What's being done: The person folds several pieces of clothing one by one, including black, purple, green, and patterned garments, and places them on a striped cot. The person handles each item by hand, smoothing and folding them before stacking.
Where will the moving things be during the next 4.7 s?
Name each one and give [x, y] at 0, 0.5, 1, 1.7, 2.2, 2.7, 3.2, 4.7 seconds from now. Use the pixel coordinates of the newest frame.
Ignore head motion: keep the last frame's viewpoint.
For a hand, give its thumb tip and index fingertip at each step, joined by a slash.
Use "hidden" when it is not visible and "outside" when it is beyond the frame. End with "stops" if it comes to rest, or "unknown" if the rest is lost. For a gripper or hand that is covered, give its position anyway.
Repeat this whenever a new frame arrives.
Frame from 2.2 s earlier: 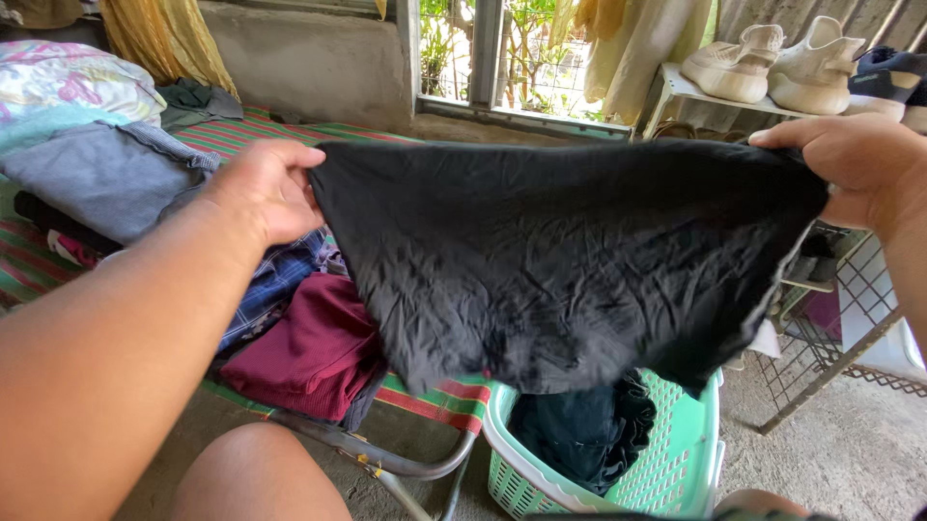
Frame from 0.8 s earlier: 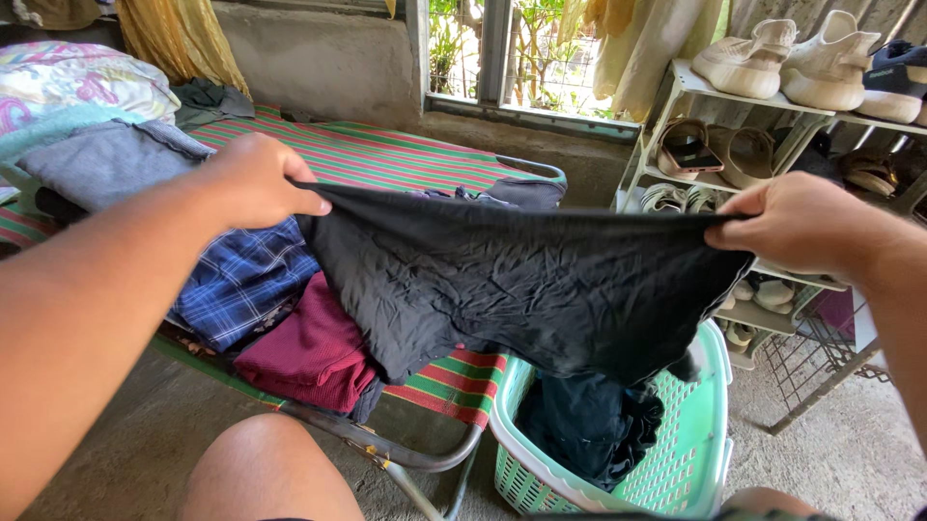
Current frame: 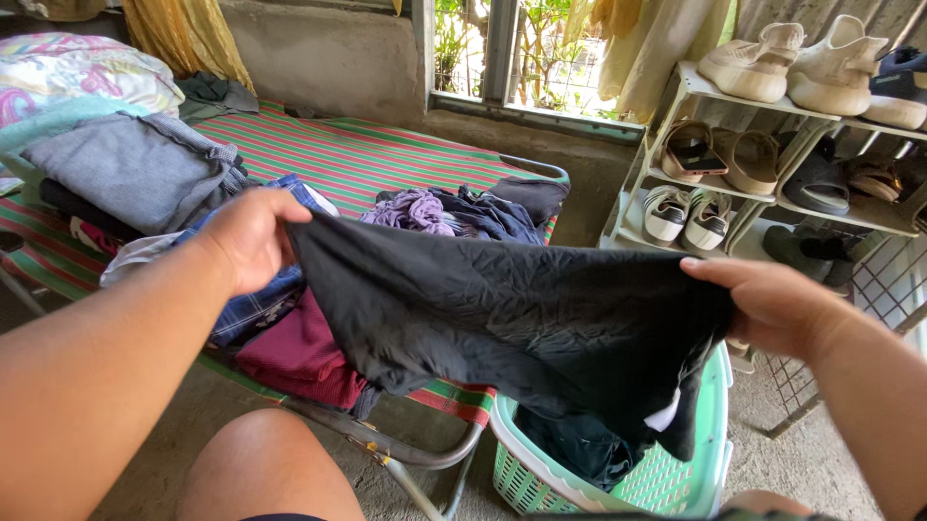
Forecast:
black shirt with red trim: [514, 318] [525, 293] [529, 278] [534, 329] [541, 300] [518, 220] [508, 234] [509, 233]
left hand: [304, 205]/[318, 209] [311, 187]/[331, 197] [321, 174]/[331, 177] [565, 131]/[579, 184] [482, 275]/[469, 216] [438, 113]/[425, 101] [415, 111]/[405, 86] [393, 131]/[431, 172]
right hand: [692, 261]/[673, 283] [733, 215]/[707, 229] [749, 212]/[737, 222] [549, 176]/[535, 192] [579, 184]/[558, 180] [654, 161]/[652, 145] [652, 174]/[647, 178] [629, 176]/[600, 186]

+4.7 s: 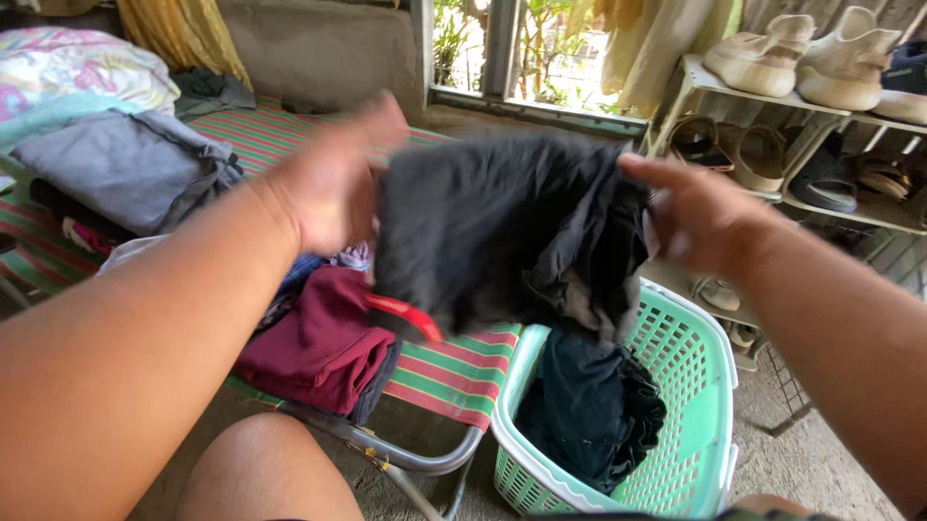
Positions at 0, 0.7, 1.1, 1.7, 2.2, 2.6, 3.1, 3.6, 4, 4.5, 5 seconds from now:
black shirt with red trim: [507, 232] [503, 272] [501, 276] [494, 259] [518, 271] [499, 287] [485, 232] [475, 245] [498, 305] [513, 290] [435, 263]
left hand: [387, 128]/[426, 169] [375, 191]/[403, 208] [386, 196]/[388, 199] [399, 226]/[390, 187] [403, 167]/[424, 188] [409, 170]/[430, 193] [487, 121]/[508, 123] [444, 105]/[494, 144] [420, 215]/[448, 239] [394, 164]/[432, 195] [469, 137]/[491, 176]
right hand: [629, 172]/[600, 182] [638, 258]/[598, 228] [623, 223]/[592, 224] [588, 269]/[581, 229] [634, 223]/[607, 236] [618, 260]/[603, 276] [573, 261]/[542, 243] [559, 236]/[538, 229] [572, 281]/[560, 287] [676, 269]/[661, 275] [561, 309]/[535, 335]

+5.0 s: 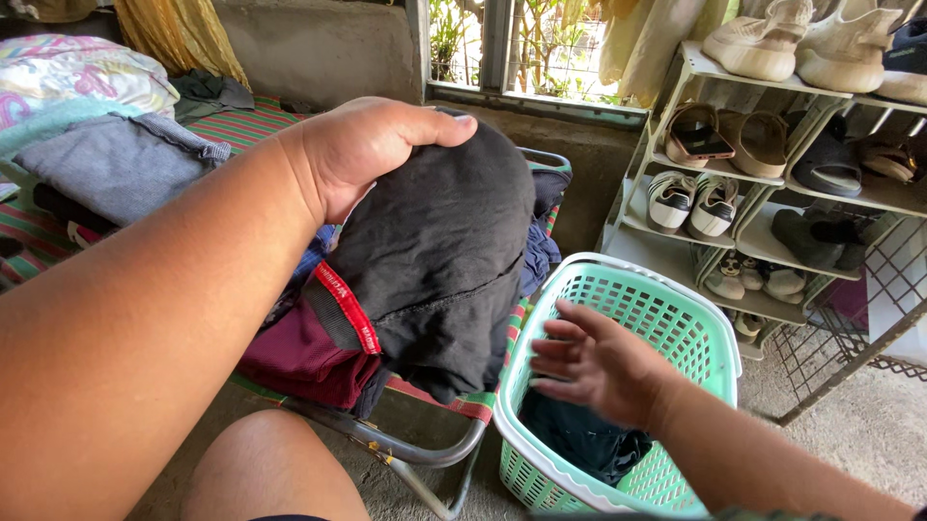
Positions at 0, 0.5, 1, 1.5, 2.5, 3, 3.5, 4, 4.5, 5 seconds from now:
black shirt with red trim: [435, 253] [482, 249] [542, 271] [571, 244] [524, 319] [515, 309] [481, 301] [480, 299] [425, 290] [311, 303]
left hand: [468, 126]/[490, 165] [420, 102]/[453, 140] [429, 193]/[443, 211] [428, 264]/[477, 296] [478, 271]/[541, 287] [498, 295]/[519, 325] [477, 312]/[475, 311] [488, 325]/[496, 329] [428, 313]/[439, 304] [310, 341]/[314, 337]
right hand: [564, 300]/[538, 327] [619, 256]/[557, 259] [647, 217]/[580, 224] [547, 228]/[550, 233] [499, 258]/[519, 258] [555, 258]/[539, 288] [523, 299]/[525, 298] [528, 295]/[522, 294] [513, 281]/[495, 299] [493, 333]/[483, 352]

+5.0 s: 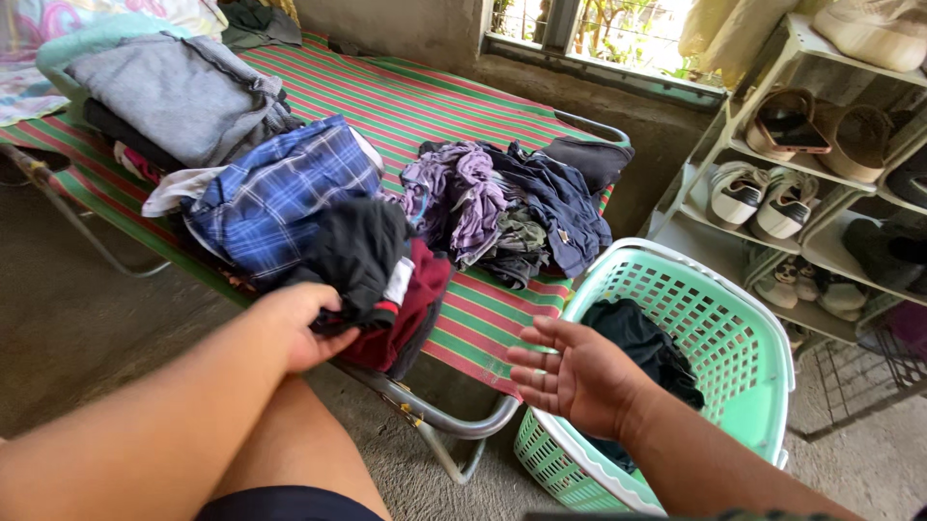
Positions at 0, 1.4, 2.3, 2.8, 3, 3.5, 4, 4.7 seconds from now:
black shirt with red trim: [355, 260] [386, 217] [353, 252] stops
purple T-shirt with print: [452, 195] [452, 195] [650, 142] [697, 156] [795, 106] [626, 191] [577, 233] [611, 337]
left hand: [346, 299]/[349, 294] [433, 281]/[420, 244] outside unknown
right hand: [541, 317]/[524, 334] [551, 352]/[537, 363] [565, 276]/[614, 261] [691, 263]/[726, 239] [867, 160]/outside [865, 157]/[909, 138] [860, 231]/[871, 227] [769, 190]/[803, 180]

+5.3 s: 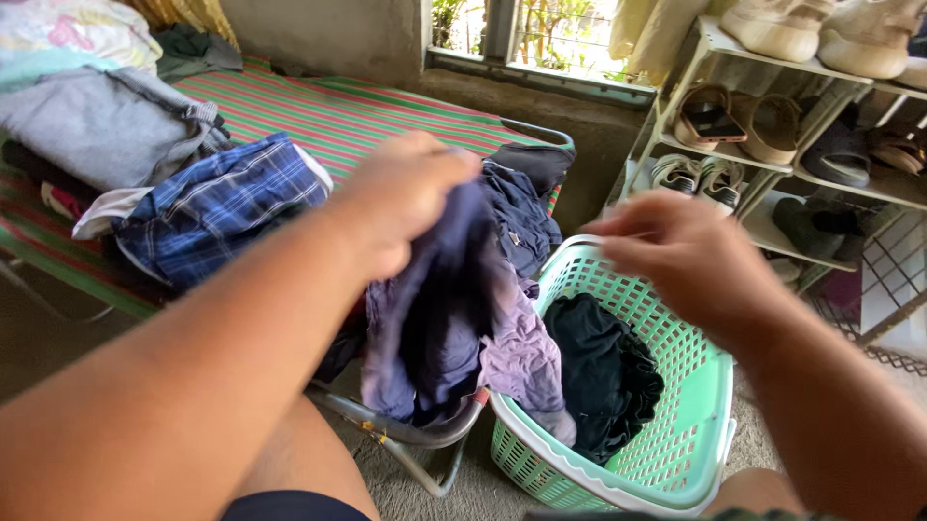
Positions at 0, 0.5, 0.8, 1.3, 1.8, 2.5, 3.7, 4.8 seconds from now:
purple T-shirt with print: [452, 311] [533, 338] [516, 310] [521, 287] [523, 266] [522, 268] [511, 245] [463, 248]
left hand: [476, 158]/[478, 168] [679, 204]/[662, 203] [480, 278]/[474, 256] [497, 211]/[491, 176] [536, 130]/[551, 159] [523, 153]/[511, 154] [388, 155]/[381, 154] [418, 123]/[441, 136]
right hand: [607, 245]/[608, 247] [487, 268]/[493, 250] [546, 242]/[537, 233] [580, 249]/[588, 203] [571, 228]/[555, 220] [617, 189]/[609, 194] [709, 136]/[669, 140] [613, 228]/[597, 214]

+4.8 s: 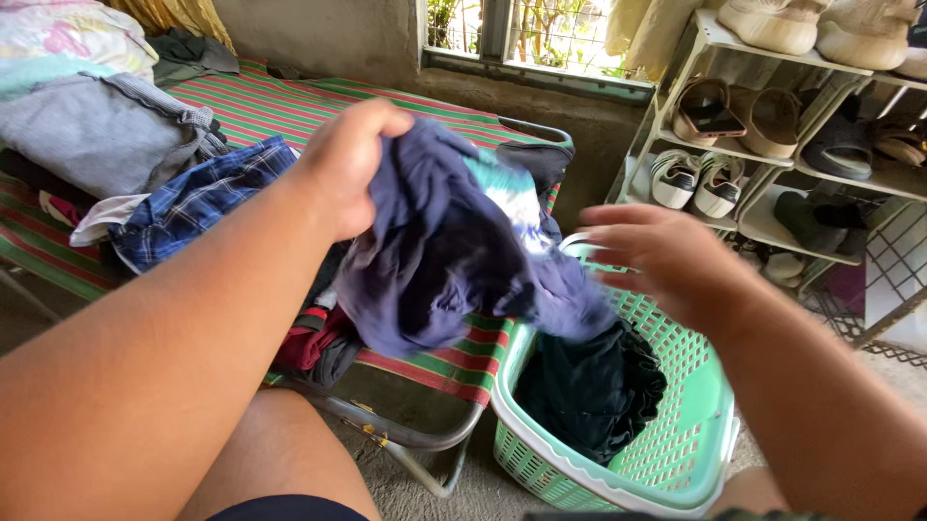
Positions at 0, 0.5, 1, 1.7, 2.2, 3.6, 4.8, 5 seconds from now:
purple T-shirt with print: [456, 246] [475, 299] [457, 253] [526, 330] [506, 297] [473, 243] [504, 244] [488, 266]
left hand: [409, 121]/[433, 134] [574, 161]/[587, 138] [400, 113]/[386, 95] [450, 208]/[473, 199] [481, 231]/[504, 244] outside [386, 97]/[392, 107] [355, 162]/[365, 128]
right hand: [607, 224]/[592, 210] [477, 273]/[462, 249] [597, 237]/[576, 243] [553, 226]/[530, 229] [595, 163]/[548, 174] [670, 286]/[636, 296] [714, 159]/[680, 162] [694, 229]/[655, 211]

